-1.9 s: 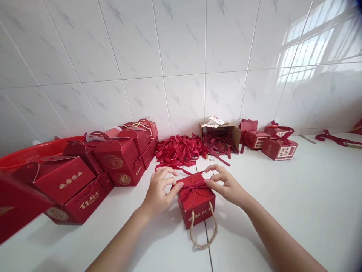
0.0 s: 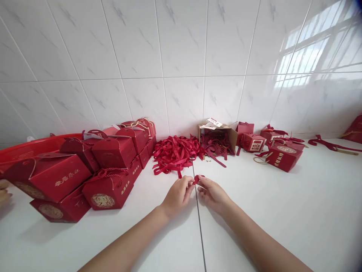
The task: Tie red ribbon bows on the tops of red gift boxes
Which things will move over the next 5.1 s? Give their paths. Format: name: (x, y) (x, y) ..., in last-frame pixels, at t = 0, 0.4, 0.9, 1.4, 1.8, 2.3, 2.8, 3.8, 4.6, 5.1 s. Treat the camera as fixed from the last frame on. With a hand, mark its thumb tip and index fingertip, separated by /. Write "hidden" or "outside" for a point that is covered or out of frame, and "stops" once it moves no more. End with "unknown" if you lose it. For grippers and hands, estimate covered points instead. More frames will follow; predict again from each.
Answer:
red gift box with red cord handle: (109, 189) (109, 189) (109, 189) (135, 196) (194, 187) (192, 196) (194, 199) stops
red ribbon: (196, 181) (208, 175) (209, 182) (200, 191) (212, 192) stops
left hand: (192, 186)/(195, 185) (188, 185)/(189, 183) (156, 171)/(157, 163) (144, 189)/(128, 172) (194, 196)/(186, 174) (186, 208)/(183, 174) (181, 177)/(183, 174) (186, 193)/(193, 189) (187, 195)/(194, 187) (188, 194)/(196, 187)
right hand: (198, 175)/(198, 178) (227, 166)/(229, 166) (246, 169)/(248, 168) (241, 167)/(241, 166) (223, 163)/(227, 170) (217, 171)/(221, 181) (221, 174)/(225, 180) (218, 175)/(223, 181) (213, 180)/(220, 186) (212, 182)/(216, 189)

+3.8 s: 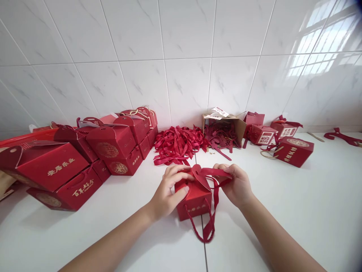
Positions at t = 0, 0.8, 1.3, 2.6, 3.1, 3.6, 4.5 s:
red gift box with red cord handle: (193, 194) (194, 194) (194, 195) (191, 193) (191, 193) (188, 188) (188, 194)
red ribbon: (216, 189) (216, 189) (216, 190) (214, 191) (212, 169) (208, 149) (206, 203)
left hand: (187, 188)/(194, 183) (188, 189)/(196, 181) (189, 189)/(198, 182) (184, 187)/(189, 164) (190, 205)/(179, 157) (171, 166)/(169, 155) (169, 164)/(166, 165)
right hand: (223, 169)/(229, 176) (218, 174)/(224, 181) (216, 176)/(221, 184) (209, 166)/(203, 158) (188, 134)/(189, 139) (254, 97)/(237, 105) (184, 165)/(185, 171)

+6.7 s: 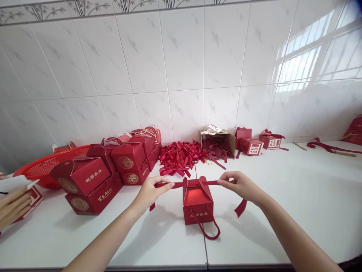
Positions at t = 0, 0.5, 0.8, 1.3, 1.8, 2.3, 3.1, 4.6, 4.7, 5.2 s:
red ribbon: (196, 183) (197, 189) (198, 184) (197, 189) (197, 186) (206, 183) (210, 183) (201, 163) (200, 161) (199, 188)
left hand: (176, 182)/(172, 186) (180, 190)/(172, 197) (173, 187)/(171, 188) (170, 196)/(174, 199) unknown
right hand: (217, 181)/(220, 187) (213, 186)/(219, 197) (217, 179)/(224, 190) (217, 189)/(222, 198) (218, 200)/(215, 203) (231, 173)/(230, 174) (223, 131)/(218, 134) (212, 154)/(203, 153) (219, 153)/(215, 158) (250, 192)/(251, 193)

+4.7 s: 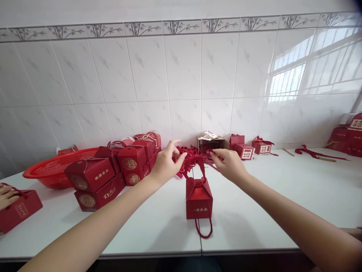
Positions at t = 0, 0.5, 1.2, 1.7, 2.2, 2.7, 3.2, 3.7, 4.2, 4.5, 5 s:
red gift box with red cord handle: (199, 199) (199, 199) (199, 199) (199, 199) (206, 206) (219, 206) (224, 218) (226, 219) (225, 214) (222, 214) (235, 172)
red ribbon: (197, 161) (196, 186) (204, 184) (216, 187) (218, 190) (220, 185) (230, 189) (229, 198) (227, 197) (224, 198) (234, 163)
left hand: (183, 154)/(182, 143) (157, 191)/(160, 189) (194, 186)/(187, 188) (205, 189)/(198, 191) (193, 208)/(189, 208) (215, 187)/(219, 187) (216, 194)/(224, 194) (211, 197)/(211, 202) (209, 195)/(202, 205) (202, 198)/(196, 207) (181, 187)/(179, 178)
right hand: (212, 154)/(210, 159) (239, 190)/(241, 191) (220, 183)/(218, 179) (221, 191)/(222, 185) (228, 197)/(231, 198) (217, 187)/(220, 193) (226, 199)/(229, 199) (233, 204)/(232, 202) (235, 201)/(239, 200) (234, 202)/(235, 200) (236, 190)/(222, 178)

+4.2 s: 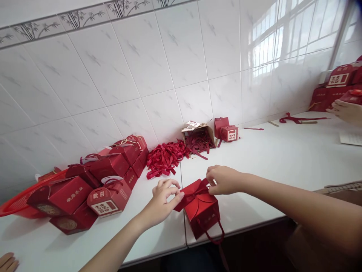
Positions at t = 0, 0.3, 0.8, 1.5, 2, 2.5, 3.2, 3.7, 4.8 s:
red gift box with red cord handle: (201, 209) (196, 210) (212, 162) (231, 139) stops
red ribbon: (195, 193) (191, 196) (208, 152) (231, 130) stops
red gift box with white label: (110, 197) (110, 197) (110, 197) (110, 197) (110, 197) (116, 194) (181, 207) (184, 201) (185, 197)
red ribbon: hidden hidden hidden (180, 174) (192, 188) (211, 210) (217, 206) (226, 210) (227, 210)
left hand: (184, 193)/(180, 204) (178, 198)/(173, 208) (165, 187)/(162, 178) (187, 181)/(189, 183) (179, 200)/(185, 197) (120, 189)/(100, 187) (173, 217)/(174, 185) (173, 211)/(181, 202) (167, 211)/(175, 215)
right hand: (212, 192)/(216, 189) (211, 193)/(212, 191) (214, 179)/(201, 170) (192, 174)/(191, 186) (210, 155)/(205, 161) (206, 157)/(208, 164) (198, 182)/(203, 191) (197, 179)/(201, 187) (197, 180)/(202, 187)

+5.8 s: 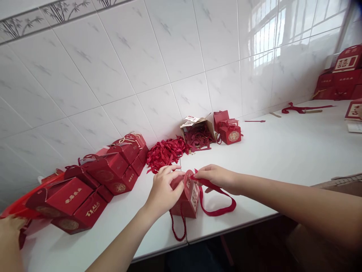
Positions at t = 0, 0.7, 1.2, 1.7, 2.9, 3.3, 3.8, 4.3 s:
red gift box with white label: (184, 195) (185, 196) (183, 197) (186, 200) (206, 212) (203, 212) (202, 213) (199, 212)
red ribbon: (226, 207) (226, 207) (206, 197) (207, 187) (205, 192) (198, 195) (184, 188) (195, 189)
left hand: (183, 180)/(188, 177) (182, 179)/(187, 178) (174, 173)/(176, 168) (170, 184)/(169, 181) (182, 188)/(186, 191) (178, 192)/(177, 198) (150, 203)/(150, 207) (176, 186)/(180, 187)
right hand: (193, 177)/(198, 184) (189, 176)/(196, 185) (185, 172)/(190, 181) (189, 164)/(198, 174) (187, 187)/(188, 194) (189, 180)/(193, 185) (195, 172)/(207, 173) (192, 178)/(217, 181)

